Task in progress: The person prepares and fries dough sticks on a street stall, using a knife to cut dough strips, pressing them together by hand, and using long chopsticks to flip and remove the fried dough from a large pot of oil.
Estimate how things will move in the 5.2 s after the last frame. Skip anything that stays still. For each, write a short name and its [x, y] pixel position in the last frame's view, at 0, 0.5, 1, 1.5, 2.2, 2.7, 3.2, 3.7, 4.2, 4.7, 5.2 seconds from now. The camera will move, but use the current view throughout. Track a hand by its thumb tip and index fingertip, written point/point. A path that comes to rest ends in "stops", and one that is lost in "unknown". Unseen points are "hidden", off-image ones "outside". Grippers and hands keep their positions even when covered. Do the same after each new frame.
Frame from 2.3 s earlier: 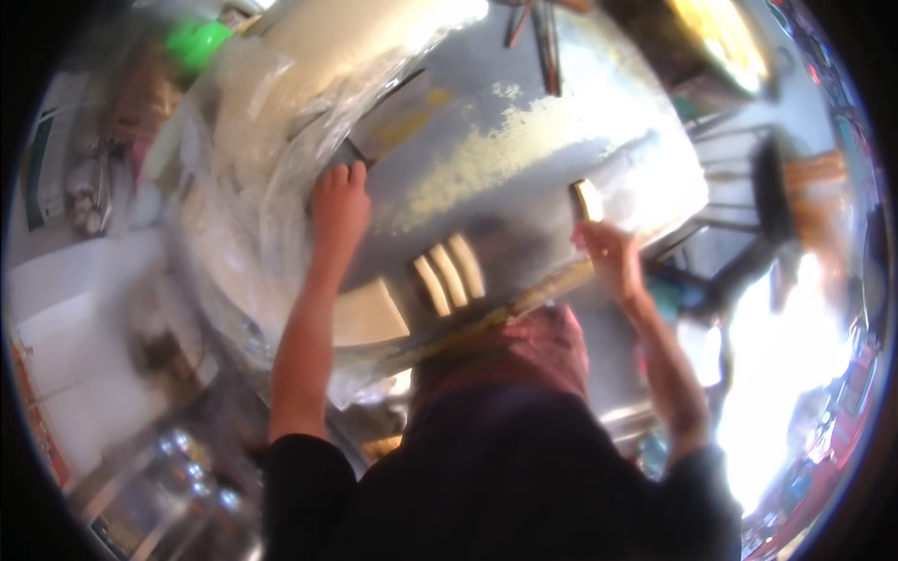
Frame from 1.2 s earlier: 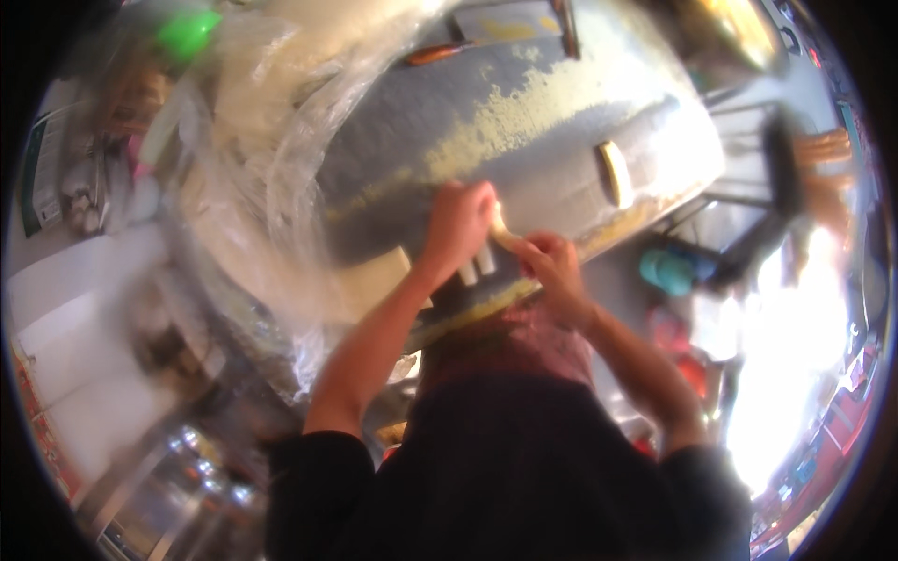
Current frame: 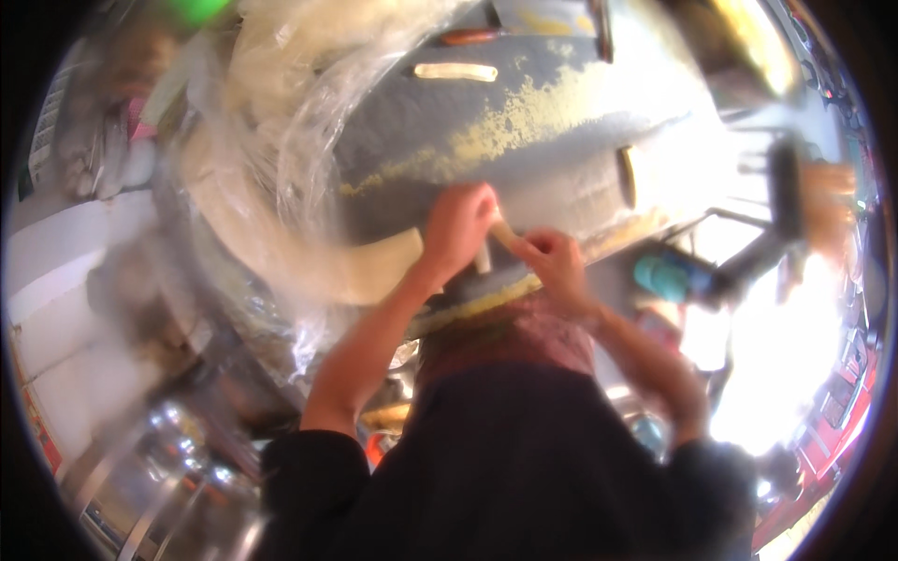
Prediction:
short raw dough strip: [502, 231] [428, 95] stops
short raw dough strip: [481, 258] [481, 258] [478, 246] [391, 125] [407, 122] stops
short raw dough strip: [636, 177] [636, 177] [636, 177] [636, 177] [628, 178] [624, 181] [631, 183] [487, 46] stops
cleaver with wooden handle: [530, 18] [530, 18] [530, 18] [530, 18] [512, 1] outside stops
clear plastic sheet: [288, 147] [288, 147] [288, 147] [288, 147] [288, 147] [288, 147] [288, 147] [320, 69] [330, 53] [445, 75] [412, 73]
pair of long dark chopsticks: [603, 28] [603, 28] [603, 28] [603, 28] [603, 28] [603, 28] [603, 28] [603, 28] [602, 19] [711, 35] [814, 95]
left hand: [490, 212]/[489, 207] [393, 120]/[383, 118] [473, 225]/[472, 215] [351, 128]/[339, 122] [433, 22]/[427, 21] [574, 83]/[568, 81] [620, 163]/[618, 160] [403, 54]/[393, 32] [420, 31]/[417, 20] [576, 170]/[572, 138] [453, 187]/[432, 164]
right hand: [514, 245]/[522, 250] [476, 127]/[475, 132] [484, 259]/[485, 270] [435, 131]/[438, 136] [640, 210]/[634, 208] [643, 216]/[635, 226] [641, 197]/[640, 210] [553, 41]/[551, 45] [602, 45]/[600, 37] [721, 22]/[718, 25] [826, 110]/[819, 97]

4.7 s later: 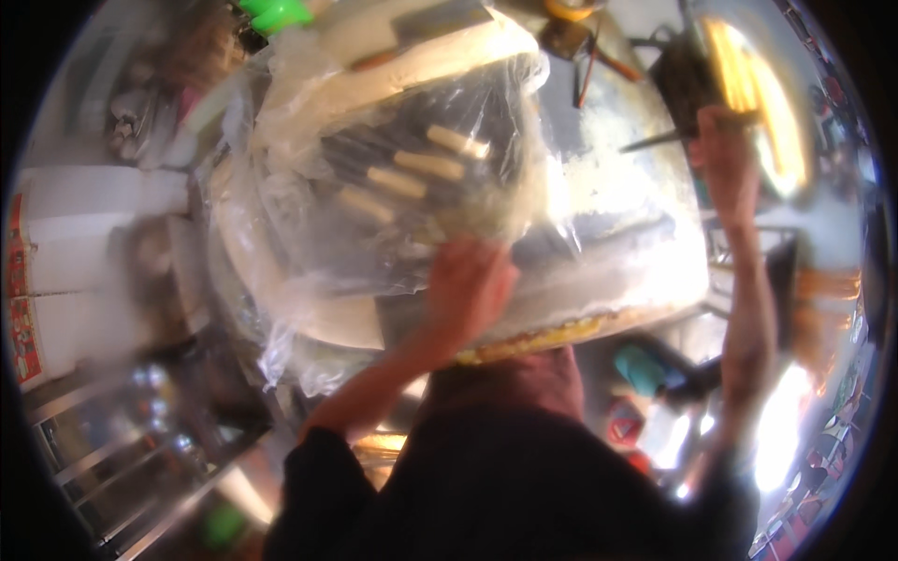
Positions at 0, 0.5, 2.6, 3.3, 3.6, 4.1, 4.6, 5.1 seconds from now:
clear plastic sheet: [393, 182] [391, 158] [400, 165] [409, 161] [410, 161] [404, 160] [412, 154] [430, 145]
pair of long dark chopsticks: [688, 133] [815, 194] [810, 136] [805, 134] [798, 128] [777, 94] [769, 92] [782, 100]
pale golden dough stick: hidden hidden [774, 109] [774, 109] [765, 101] [754, 90] stops
pale golden dough stick: hidden hidden [785, 112] [771, 103] stops
pale golden dough stick: hidden hidden [816, 139] [833, 146] stops
left hand: [508, 273]/[502, 245] [416, 264]/[400, 242] [519, 217]/[509, 195] stops
right hand: [701, 117]/[699, 120] [825, 210]/[820, 194] [816, 151]/[814, 147] [806, 138]/[803, 135] [793, 129]/[788, 122] [777, 99]/[770, 97] [768, 99]/[763, 96] [776, 111]/[770, 106]

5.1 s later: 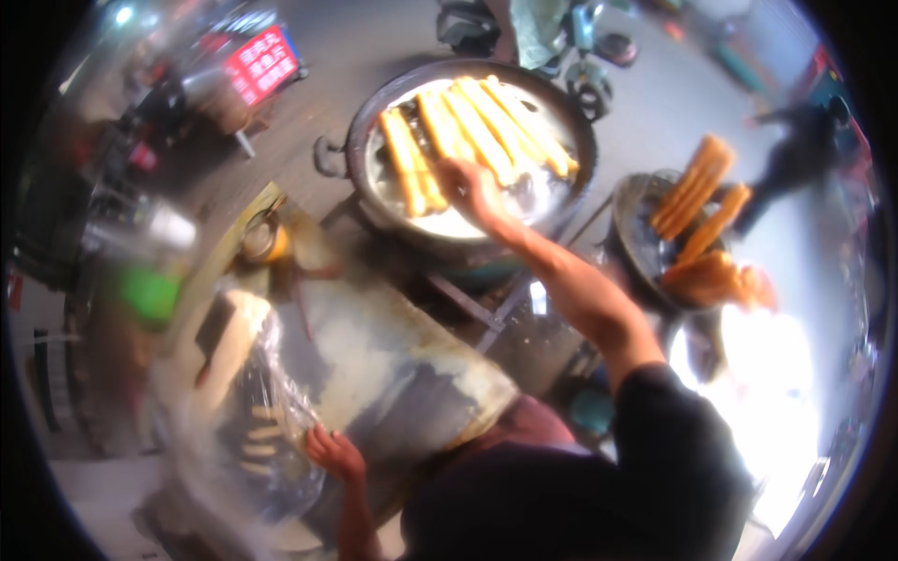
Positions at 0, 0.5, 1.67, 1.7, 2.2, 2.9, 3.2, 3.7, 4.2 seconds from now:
clear plastic sheet: [255, 421] [262, 388] [239, 441] [239, 441] [239, 441] [239, 441] [226, 474] [189, 464] [190, 448]
long flat dough slab: [286, 536] [286, 536] [286, 536] [286, 536] [286, 536] [286, 536] [286, 536] [286, 536] [250, 518]
pair of long dark chopsticks: [428, 170] [569, 134] [510, 255] [488, 258] [323, 322] stops
pale golden dough stick: [532, 126] [552, 125] [486, 168] [486, 168] hidden hidden hidden hidden hidden
left hand: [334, 433]/[317, 425] [325, 429]/[309, 421] [339, 394]/[324, 383] [335, 384]/[320, 373] [374, 439]/[359, 426] [284, 538]/[257, 528] [259, 540]/[259, 538] [145, 443]/[139, 436] [302, 504]/[303, 503]
right hand: [451, 171]/[446, 172] [574, 136]/[574, 136] [533, 286]/[520, 276] [509, 297]/[498, 286] [352, 331]/[339, 328] [320, 410]/[317, 412] [201, 328]/[200, 327] [204, 423]/[200, 412] [318, 514]/[317, 507]

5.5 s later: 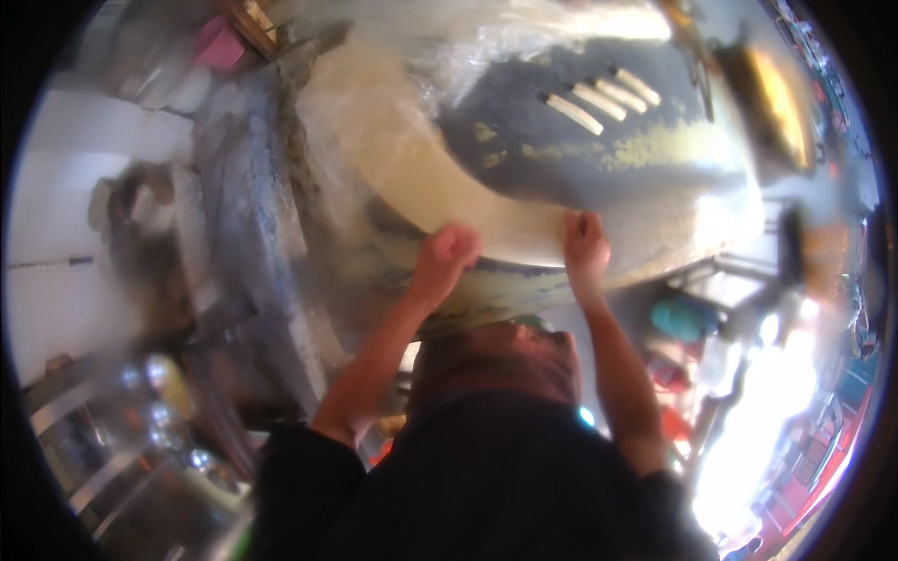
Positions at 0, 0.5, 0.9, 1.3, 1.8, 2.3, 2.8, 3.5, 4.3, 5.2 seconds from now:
clear plastic sheet: [442, 56] [442, 56] [442, 56] [442, 56] [442, 56] [442, 56] [442, 56] outside [611, 136] [623, 87]
long flat dough slab: [435, 189] [489, 237] [561, 238] [621, 230] [580, 171] [548, 192] [525, 196] stops
left hand: [478, 239]/[482, 235] [360, 179]/[420, 141] [392, 188]/[427, 146] [478, 283]/[485, 216] [535, 171]/[544, 148] [459, 217]/[460, 188] [472, 197]/[456, 193] [489, 18]/[498, 1] [529, 291]/[531, 283] [694, 226]/[700, 195]
right hand: [571, 217]/[577, 221] [716, 367]/[713, 369] [759, 312]/[754, 310] [748, 178]/[741, 180] [670, 170]/[675, 143] [631, 188]/[630, 153] [650, 117]/[648, 92] [683, 10]/[680, 6] [736, 182]/[728, 179] [697, 93]/[697, 89]

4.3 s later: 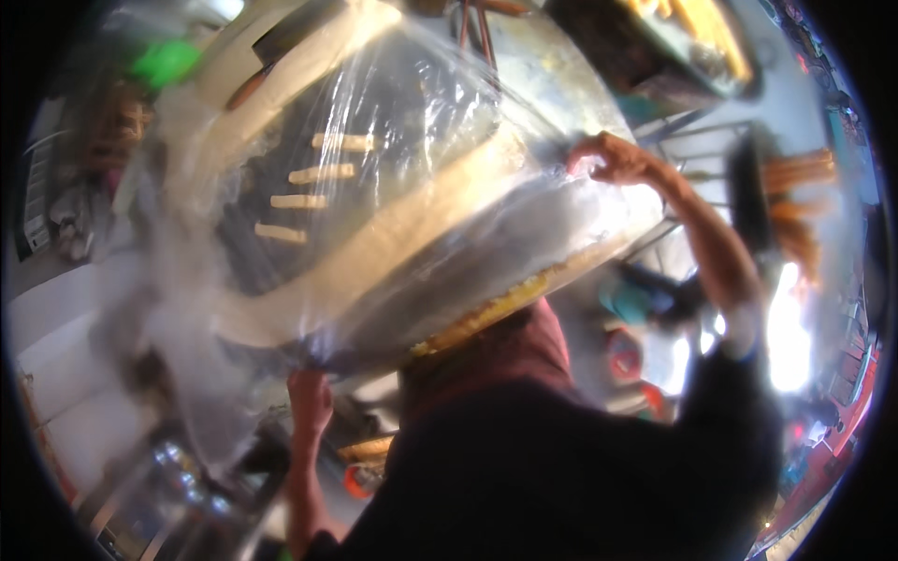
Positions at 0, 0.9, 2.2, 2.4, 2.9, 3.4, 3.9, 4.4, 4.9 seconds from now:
clear plastic sheet: [351, 210] [329, 150] stops
pair of long dark chopsticks: [487, 45] [503, 4] [711, 102] [770, 104] [779, 60] [771, 63] [747, 32] [744, 32] [731, 8]
thin reddish stick: [464, 28] [464, 28] [464, 28] [464, 28] [464, 28] [464, 28] [456, 3] outside outside
left hand: [324, 380]/[323, 374] [510, 266]/[507, 222] [542, 133]/[540, 112] [538, 126]/[531, 112] [504, 113]/[500, 100] [484, 104]/[478, 100] [458, 40]/[446, 39] [471, 29]/[472, 33] [559, 28]/[550, 22]
right hand: [593, 167]/[576, 169] [508, 55]/[507, 49] [680, 91]/[674, 110] [751, 88]/[741, 82] [778, 70]/[778, 67] [778, 79]/[776, 73] [760, 46]/[757, 45] [739, 46]/[737, 42] [733, 18]/[731, 14]

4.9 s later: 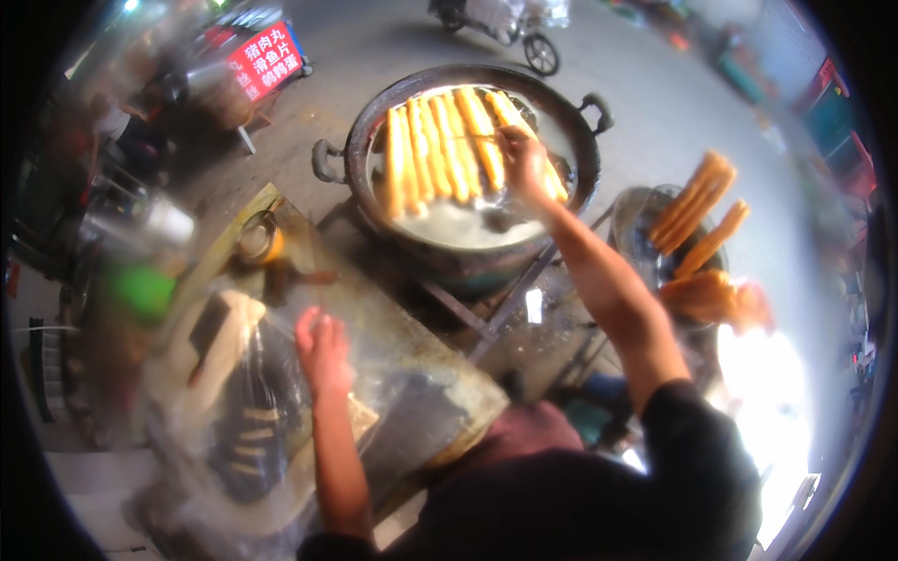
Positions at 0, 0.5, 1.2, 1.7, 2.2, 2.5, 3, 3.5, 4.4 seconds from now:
pair of long dark chopsticks: [484, 136] [467, 153] [439, 162] [426, 158] [486, 160] [528, 163] [544, 270] [666, 275] [777, 280]
thin reddish stick: [314, 272] [352, 258] [359, 238] [388, 193] [390, 203] [401, 218] [467, 269] [505, 289] [741, 230]
pale golden dough stick: [400, 161] [400, 161] [400, 161] [410, 160] [421, 168] stops
pale golden dough stick: [427, 150] [427, 150] [430, 149] [440, 131] [454, 150] [457, 171] stops
pale golden dough stick: [455, 146] [459, 140] [478, 136] stops
pale golden dough stick: [481, 137] [505, 137] stops
left hand: [324, 319]/[321, 313] [373, 293]/[372, 278] [356, 260]/[368, 261] [391, 209]/[393, 215] [401, 224]/[400, 223] [403, 243]/[403, 236] [444, 318]/[443, 301] [465, 333]/[461, 313] [726, 228]/[720, 225]
right hand: [498, 140]/[497, 135] [477, 168]/[475, 154] [455, 171]/[450, 172] [451, 171]/[442, 162] [505, 161]/[504, 155] [555, 182]/[550, 174] [550, 327]/[545, 311] [599, 324]/[597, 300] [786, 300]/[783, 295]

